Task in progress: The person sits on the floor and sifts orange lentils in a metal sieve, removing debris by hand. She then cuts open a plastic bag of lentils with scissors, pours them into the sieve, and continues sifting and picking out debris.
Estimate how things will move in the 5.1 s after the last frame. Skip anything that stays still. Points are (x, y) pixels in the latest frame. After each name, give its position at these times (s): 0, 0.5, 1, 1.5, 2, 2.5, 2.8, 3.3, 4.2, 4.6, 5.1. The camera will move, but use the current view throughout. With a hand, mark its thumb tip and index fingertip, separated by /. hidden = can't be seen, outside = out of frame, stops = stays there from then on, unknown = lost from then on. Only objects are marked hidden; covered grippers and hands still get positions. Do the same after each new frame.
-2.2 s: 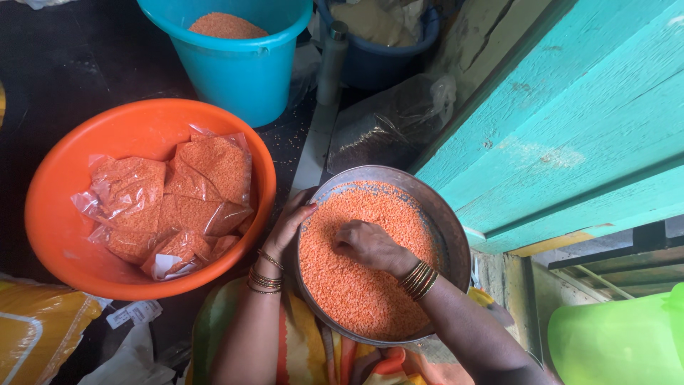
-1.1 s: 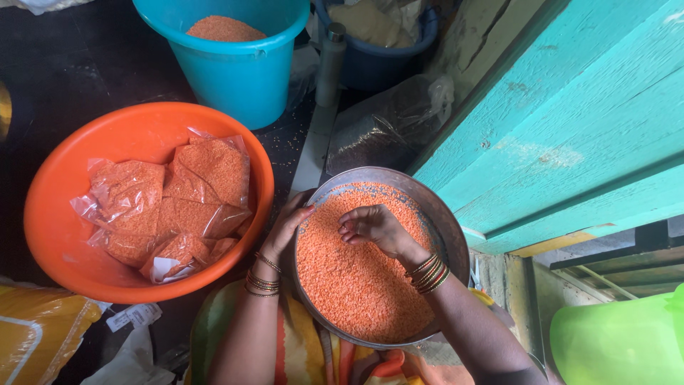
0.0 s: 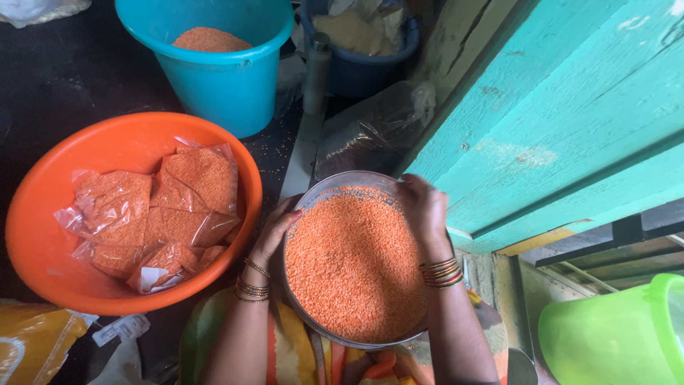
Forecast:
right hand: (402, 189)/(402, 175) (385, 197)/(383, 187) (304, 296)/(292, 284) (367, 229)/(347, 211) (405, 213)/(406, 221) (331, 316)/(305, 302) (346, 272)/(309, 263) (403, 212)/(402, 199) (322, 252)/(294, 239) (329, 220)/(320, 223) (314, 272)/(310, 270)

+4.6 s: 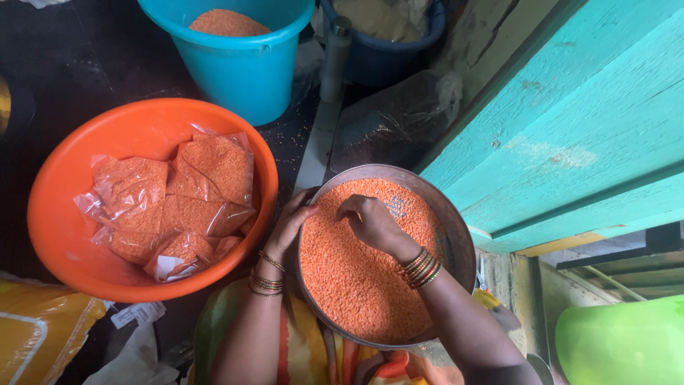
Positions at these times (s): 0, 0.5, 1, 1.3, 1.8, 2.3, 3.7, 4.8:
right hand: (349, 214)/(339, 217) (331, 267)/(326, 265) (358, 229)/(356, 225) (465, 177)/(467, 149) (325, 297)/(314, 293) (430, 230)/(421, 220) (439, 277)/(428, 252) (399, 259)/(401, 253)

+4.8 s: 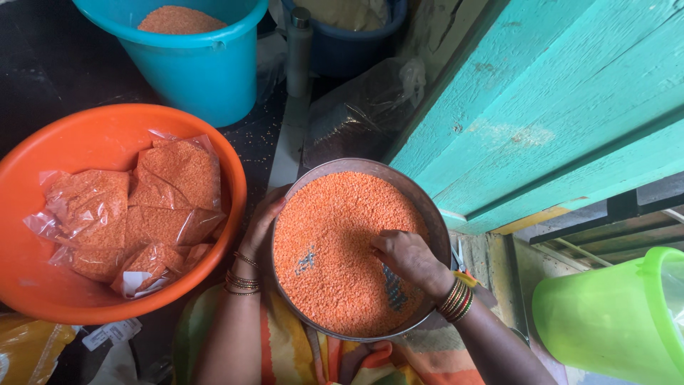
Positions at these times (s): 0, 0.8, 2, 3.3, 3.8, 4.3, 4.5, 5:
right hand: (375, 253)/(376, 247) (383, 242)/(376, 241) (486, 241)/(487, 234) (345, 333)/(322, 312) (393, 257)/(392, 250) (384, 261)/(386, 255) (397, 254)/(399, 253) (480, 233)/(480, 204)

